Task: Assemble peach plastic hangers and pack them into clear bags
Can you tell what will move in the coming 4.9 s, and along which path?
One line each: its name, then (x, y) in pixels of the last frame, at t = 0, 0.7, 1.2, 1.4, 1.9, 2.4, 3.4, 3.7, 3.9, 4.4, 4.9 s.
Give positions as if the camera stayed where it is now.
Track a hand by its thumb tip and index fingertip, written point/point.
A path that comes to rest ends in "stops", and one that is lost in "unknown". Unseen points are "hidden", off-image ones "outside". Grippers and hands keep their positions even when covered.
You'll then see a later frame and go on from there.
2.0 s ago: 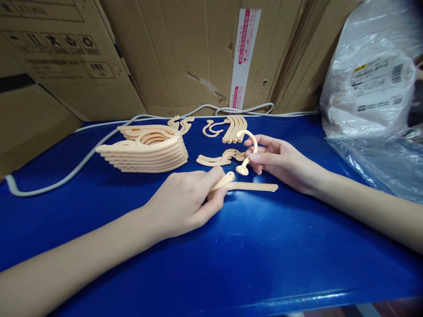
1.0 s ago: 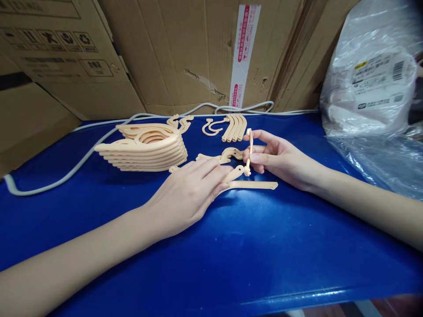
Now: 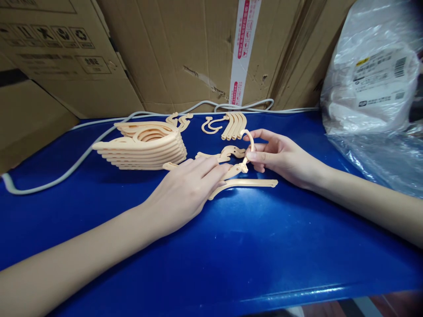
peach plastic hanger hook: (252, 147) (254, 148) (255, 148) (255, 148) (255, 150) (241, 148) (224, 150) (225, 151) (223, 150) (228, 151) (228, 150)
long peach hanger arm: (213, 180) (210, 179) (209, 180) (209, 181) (200, 181) (189, 182) (191, 203) (191, 204) (187, 208) (191, 209) (191, 206)
left hand: (220, 180)/(228, 172) (220, 179)/(226, 173) (222, 182)/(227, 176) (222, 182)/(227, 174) (226, 182)/(224, 182) (229, 178)/(220, 183) (224, 166)/(227, 185) (224, 170)/(228, 184) (226, 168)/(229, 175) (229, 175)/(234, 181) (225, 176)/(234, 177)
right hand: (244, 158)/(243, 141) (244, 160)/(249, 138) (242, 158)/(245, 140) (243, 158)/(244, 141) (244, 165)/(249, 139) (240, 192)/(240, 179) (247, 188)/(241, 184) (244, 187)/(239, 178) (243, 186)/(237, 176) (243, 192)/(235, 180) (242, 193)/(232, 186)

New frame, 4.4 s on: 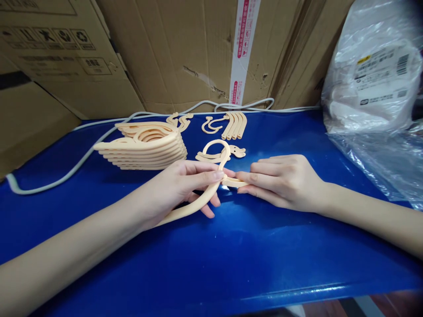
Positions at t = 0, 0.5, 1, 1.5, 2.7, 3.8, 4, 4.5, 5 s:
peach plastic hanger hook: (227, 151) (227, 150) (228, 152) (231, 154) (245, 163) (246, 166) (242, 164) (241, 173) (252, 141)
long peach hanger arm: (191, 209) (190, 206) (192, 204) (193, 204) (186, 188) (186, 189) (186, 189) (205, 198) (244, 183)
long peach hanger arm: (246, 184) (244, 187) (244, 187) (245, 188) (253, 169) (249, 168) (247, 167) (244, 153) (254, 131)
left hand: (228, 174)/(234, 180) (225, 175)/(233, 177) (230, 177)/(233, 182) (228, 180)/(232, 187) (224, 194)/(226, 187) (225, 198)/(228, 191) (225, 197)/(229, 190) (228, 203)/(229, 195) (226, 186)/(230, 179)
right hand: (242, 192)/(235, 179) (241, 193)/(231, 186) (240, 194)/(236, 193) (241, 194)/(235, 196) (236, 196)/(235, 152) (237, 197)/(231, 154) (238, 192)/(237, 159) (239, 190)/(239, 174) (264, 153)/(253, 151)

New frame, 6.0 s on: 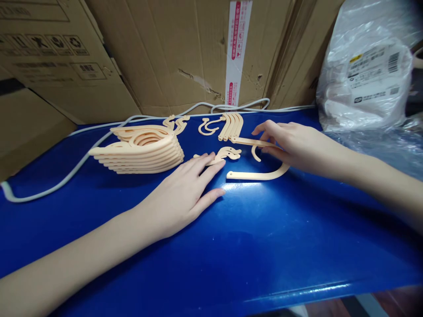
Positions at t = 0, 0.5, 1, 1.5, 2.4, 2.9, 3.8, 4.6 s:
peach plastic hanger hook: (256, 151) (254, 155) (253, 156) (253, 157) (259, 136) (249, 152) (252, 144) (247, 151)
long peach hanger arm: (260, 176) (261, 175) (261, 174) (259, 174) (250, 175) (247, 185) (244, 181) (244, 189)
long peach hanger arm: (258, 143) (256, 148) (255, 149) (254, 150) (261, 132) (255, 144) (257, 135) (252, 141)
notched peach hanger extension: (219, 159) (213, 168) (212, 177) (212, 176) (210, 173) (207, 183) (208, 187) (212, 192)
notched peach hanger extension: (221, 153) (210, 163) (208, 165) (207, 166) (210, 167) (209, 171) (199, 171) (199, 171)
left hand: (225, 191)/(224, 163) (213, 188)/(217, 161) (213, 184)/(220, 164) (203, 178)/(217, 164) (208, 174)/(203, 174) (218, 181)/(207, 179) (222, 191)/(213, 184) (219, 192)/(207, 194)
right hand: (263, 146)/(254, 138) (261, 149)/(254, 150) (262, 150)/(256, 150) (258, 149)/(254, 151) (244, 182)/(242, 173) (242, 190)/(242, 182) (243, 184)/(233, 173) (240, 192)/(228, 181)

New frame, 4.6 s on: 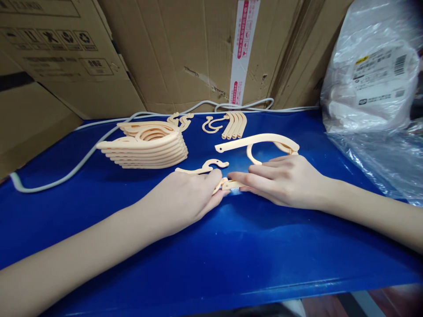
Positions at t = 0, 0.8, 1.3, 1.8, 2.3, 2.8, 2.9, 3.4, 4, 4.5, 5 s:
peach plastic hanger hook: (252, 148) (249, 157) (249, 157) (248, 155) (238, 150) (237, 160) (238, 161) (236, 155) (237, 146) stops
long peach hanger arm: (248, 185) (247, 185) (246, 187) (245, 187) (246, 179) (246, 177) (247, 178) (247, 196) (246, 206) (241, 207) (239, 206)
long peach hanger arm: (258, 138) (253, 149) (253, 148) (253, 147) (243, 141) (241, 149) (242, 150) (238, 146) (244, 142) stops
notched peach hanger extension: (217, 187) (218, 189) (217, 190) (217, 192) hidden hidden hidden (188, 183) (210, 203) (224, 192) (224, 202)
left hand: (223, 187)/(211, 189) (224, 189)/(207, 187) (226, 188)/(205, 194) (225, 190)/(206, 195) (225, 187)/(208, 189) (223, 186)/(207, 190) (222, 188)/(208, 190) (218, 190)/(217, 195) (222, 185)/(232, 179) (219, 183)/(216, 186) (220, 195)/(228, 201)
right hand: (244, 187)/(232, 176) (245, 191)/(229, 182) (243, 191)/(228, 181) (242, 193)/(229, 182) (251, 179)/(245, 171) (255, 154)/(248, 158) (253, 156)/(247, 159) (251, 160)/(242, 157) (249, 160)/(242, 156) stops

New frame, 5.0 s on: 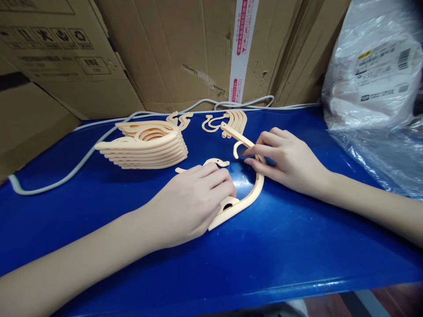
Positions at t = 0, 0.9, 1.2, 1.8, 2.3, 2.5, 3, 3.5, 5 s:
peach plastic hanger hook: (240, 145) (231, 169) (236, 175) (244, 187) (253, 197) (256, 199) (243, 212) (238, 211) hidden
long peach hanger arm: (241, 206) (239, 196) (241, 194) (252, 216) (263, 237) (260, 241) (217, 242) (213, 234) (219, 161)
long peach hanger arm: (247, 142) (235, 160) (238, 165) (248, 180) (263, 198) (267, 204) (252, 230) (249, 230) (226, 190)
notched peach hanger extension: (226, 203) (230, 187) (233, 186) hidden hidden hidden (227, 194) (230, 199) (226, 166)
notched peach hanger extension: (206, 164) (206, 164) (206, 164) (206, 164) (206, 164) (207, 165) (223, 161) (215, 163) (265, 152)
left hand: (221, 195)/(230, 201) (231, 198)/(229, 190) (227, 191)/(231, 188) (230, 214)/(242, 213) (228, 223)/(250, 228) (229, 219)/(250, 226) (227, 203)/(230, 214) (227, 209)/(225, 195) (226, 178)/(225, 174)
right hand: (248, 161)/(243, 158) (250, 171)/(241, 169) (250, 178)/(243, 177) (250, 189)/(247, 178) (240, 181)/(223, 173) (241, 181)/(227, 175) (248, 165)/(250, 167) (242, 165)/(236, 154) (256, 161)/(258, 170)

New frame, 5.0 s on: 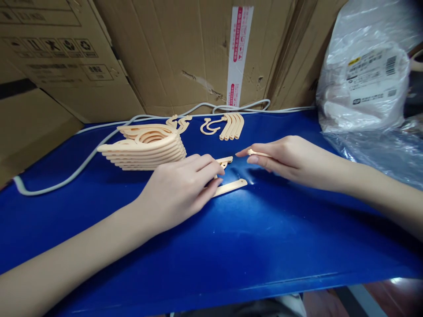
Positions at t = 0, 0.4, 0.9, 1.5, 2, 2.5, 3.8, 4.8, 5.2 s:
long peach hanger arm: (215, 162) (216, 161) (211, 160) (210, 158) (211, 161) (212, 163) (210, 165) (205, 160) (204, 157)
long peach hanger arm: (221, 189) (223, 188) (221, 183) (220, 179) (221, 178) (222, 180) (223, 182) (228, 209) (227, 197)
notched peach hanger extension: (256, 153) (249, 158) (245, 164) (246, 165) (251, 166) (250, 170) (257, 179) (274, 197) (256, 177)
left hand: (220, 178)/(220, 174) (227, 196)/(234, 181) (224, 186)/(221, 191) (222, 182)/(223, 184) (224, 182)/(228, 179) (222, 185)/(226, 179) (222, 187)/(229, 174) (219, 184)/(226, 173) (217, 178)/(224, 158)
right hand: (248, 162)/(252, 170) (246, 162)/(256, 169) (243, 168)/(258, 178) (244, 167)/(259, 181) (238, 175)/(251, 183) (239, 177)/(250, 182) (243, 182)/(242, 178) (254, 235)/(275, 202) (240, 203)/(239, 179)

